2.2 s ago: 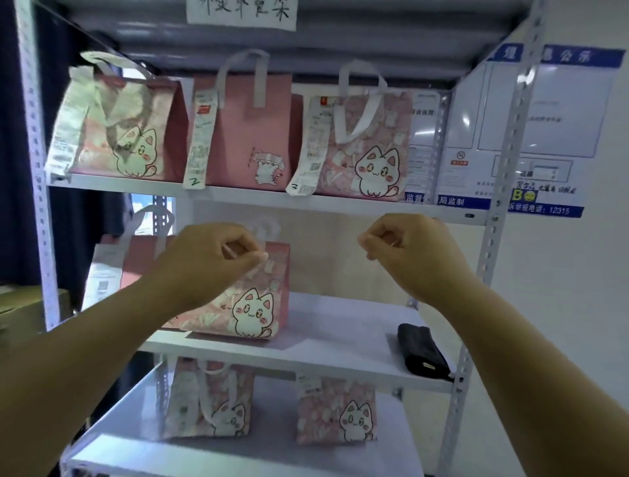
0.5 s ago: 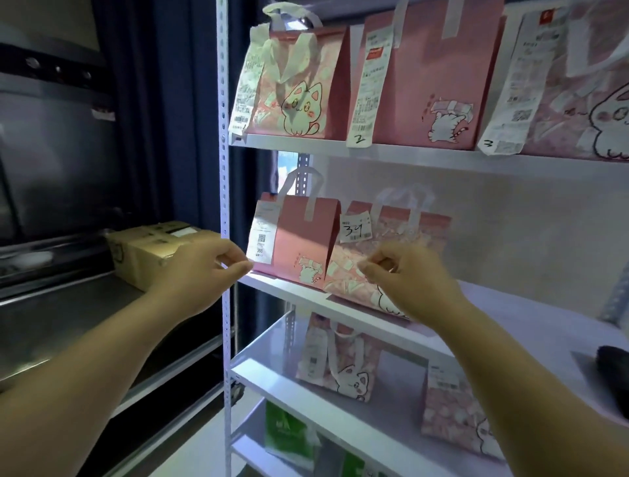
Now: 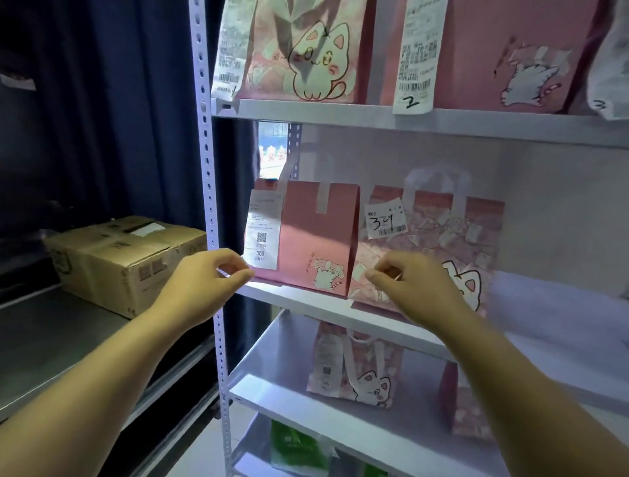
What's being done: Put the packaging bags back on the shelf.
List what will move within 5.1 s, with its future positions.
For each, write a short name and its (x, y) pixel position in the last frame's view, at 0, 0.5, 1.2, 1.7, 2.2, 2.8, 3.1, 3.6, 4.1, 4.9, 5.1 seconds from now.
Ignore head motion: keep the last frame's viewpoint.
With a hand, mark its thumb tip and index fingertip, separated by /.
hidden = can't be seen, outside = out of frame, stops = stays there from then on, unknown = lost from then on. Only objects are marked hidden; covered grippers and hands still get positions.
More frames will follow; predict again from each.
plain pink bag with receipt 366: (303, 236) (303, 236) (299, 231) (275, 240) (277, 263) (511, 386) outside outside outside (272, 406) (259, 386)
left hand: (254, 270)/(251, 276) (257, 242)/(262, 233) (253, 231)/(252, 232) (215, 236)/(214, 236) (194, 271)/(194, 271) (397, 392)/(402, 379) (513, 369)/(520, 361) (524, 404)/(529, 389) outside/(420, 469) (222, 397)/(224, 381) (212, 381)/(215, 364)
right hand: (364, 268)/(369, 278) (355, 268)/(356, 265) (332, 252)/(338, 249) (328, 264)/(338, 263) (350, 292)/(358, 291) outside outside outside outside (323, 421)/(327, 396) (302, 400)/(309, 381)

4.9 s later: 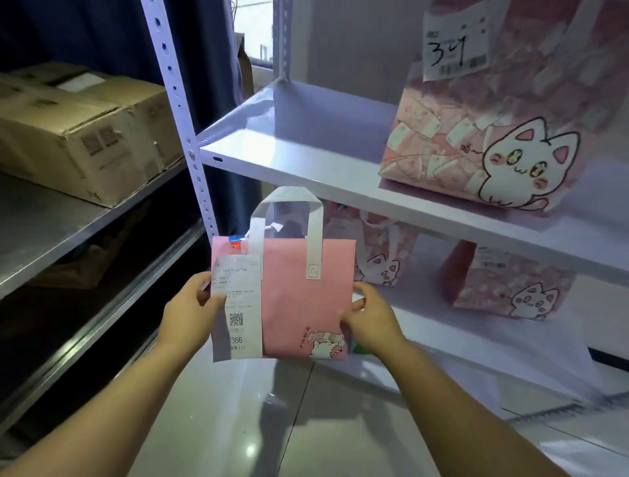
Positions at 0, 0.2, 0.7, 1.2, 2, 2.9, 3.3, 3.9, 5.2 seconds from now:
plain pink bag with receipt 366: (283, 298) (266, 279) (267, 267) (286, 259) (279, 246) (271, 242) stops
pink patterned cat bag with receipt 046: (371, 248) (371, 248) (371, 248) (371, 248) (371, 248) (371, 248) (371, 248) (371, 248) (425, 310)
left hand: (224, 293)/(223, 276) (208, 275)/(209, 256) (217, 266)/(222, 255) (238, 264)/(243, 251) (241, 246)/(239, 237) (310, 274)/(314, 272) (340, 277)/(340, 274) (348, 266)/(340, 260) (350, 311)/(352, 306)
right hand: (341, 310)/(344, 286) (314, 289)/(320, 269) (310, 269)/(319, 254) (326, 265)/(335, 266) (319, 264)/(325, 252) (394, 292)/(394, 289) (419, 297)/(417, 293) (410, 281)/(426, 264) (480, 346)/(472, 327)

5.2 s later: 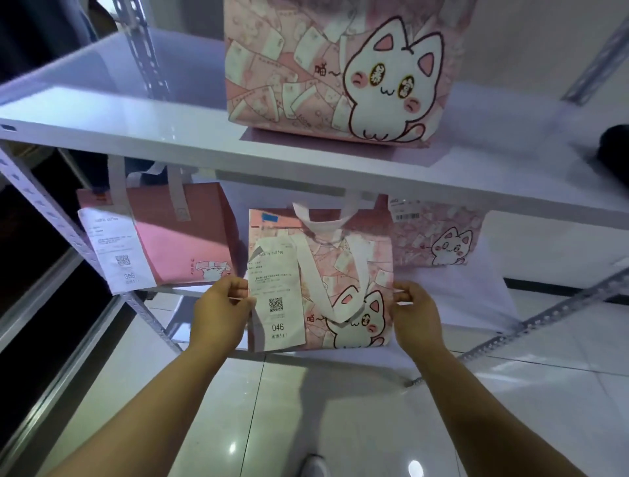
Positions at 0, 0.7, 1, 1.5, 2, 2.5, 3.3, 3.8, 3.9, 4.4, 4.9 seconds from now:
pink patterned cat bag with receipt 046: (320, 280) (266, 457) (335, 442) outside outside (627, 75) outside outside stops
left hand: (248, 297)/(250, 290) (99, 453)/(85, 453) (27, 461)/outside unknown
right hand: (397, 305)/(387, 287) (446, 466)/(446, 444) outside outside outside outside outside outside outside (453, 352)/(456, 351) (354, 410)/(353, 407)

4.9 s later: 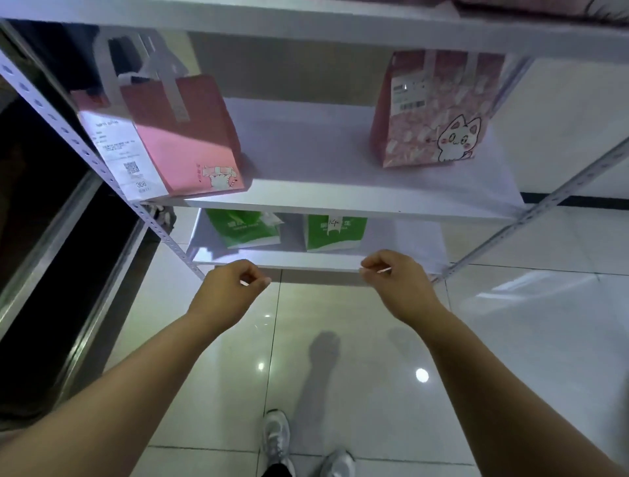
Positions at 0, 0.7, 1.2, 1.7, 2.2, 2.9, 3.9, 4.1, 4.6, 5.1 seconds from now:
green pizza bag marked 14: (335, 232) (335, 232) (335, 232) (339, 222) (338, 260) (337, 294) outside outside outside outside
left hand: (266, 277)/(263, 283) (311, 279)/(310, 284) (313, 251)/(305, 241) (312, 236)/(312, 230) (305, 272)/(307, 272) (277, 320)/(287, 312) unknown
right hand: (362, 267)/(361, 265) (384, 276)/(382, 275) (360, 247)/(367, 239) (364, 243)/(362, 234) (368, 278)/(365, 281) (393, 328)/(390, 334) outside outside outside outside

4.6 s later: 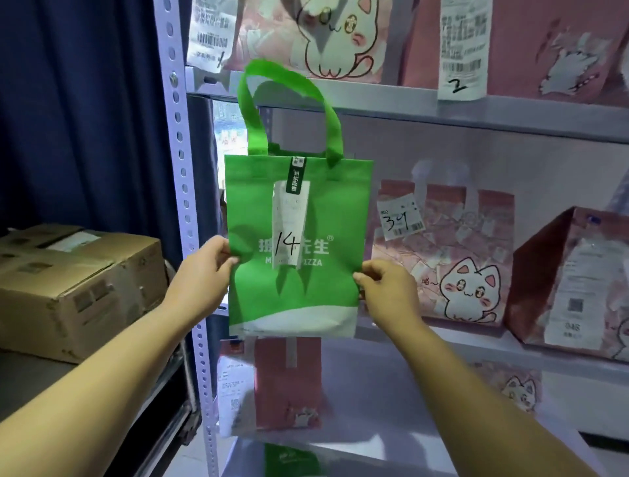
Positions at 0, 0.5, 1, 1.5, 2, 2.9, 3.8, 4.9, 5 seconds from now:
plain pink bag with receipt 366: (270, 385) (270, 385) (270, 385) (270, 385) (270, 385) (270, 385) (268, 342) (304, 313) (304, 312)
green pizza bag marked 14: (297, 246) (300, 234) (296, 226) stops
left hand: (234, 257)/(237, 256) (251, 233)/(250, 226) (256, 238)/(247, 232) (273, 293)/(268, 294) (259, 386)/(257, 394) (263, 442)/(259, 449) (252, 434)/(237, 410) (265, 426)/(256, 400) (263, 426)/(254, 401)
right hand: (355, 273)/(351, 274) (351, 255)/(348, 261) (357, 250)/(358, 247) (374, 300)/(371, 303) (381, 386)/(384, 394) (353, 430)/(357, 440) (317, 408)/(318, 414) (329, 389)/(329, 400) (328, 389)/(329, 397)

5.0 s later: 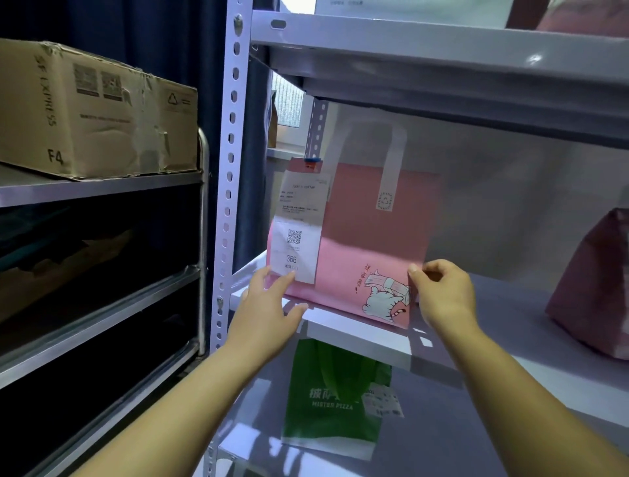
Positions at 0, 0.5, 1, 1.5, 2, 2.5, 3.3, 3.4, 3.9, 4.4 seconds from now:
plain pink bag with receipt 366: (352, 244) (310, 231) stops
pink patterned cat bag with label JB022: (598, 285) (598, 285) (598, 285) outside outside outside (577, 291) (570, 289) (573, 294) (573, 294)
left hand: (303, 301)/(293, 269) (425, 304)/(420, 297) (610, 360)/(604, 366) outside/(604, 315) (607, 310)/(608, 313) (561, 310)/(565, 315) (489, 314)/(488, 292) (483, 315)/(481, 291) (499, 351)/(492, 340) (354, 449)/(357, 454)
right hand: (413, 263)/(414, 275) (515, 299)/(517, 309) outside outside outside outside outside outside outside (481, 468)/(481, 467)

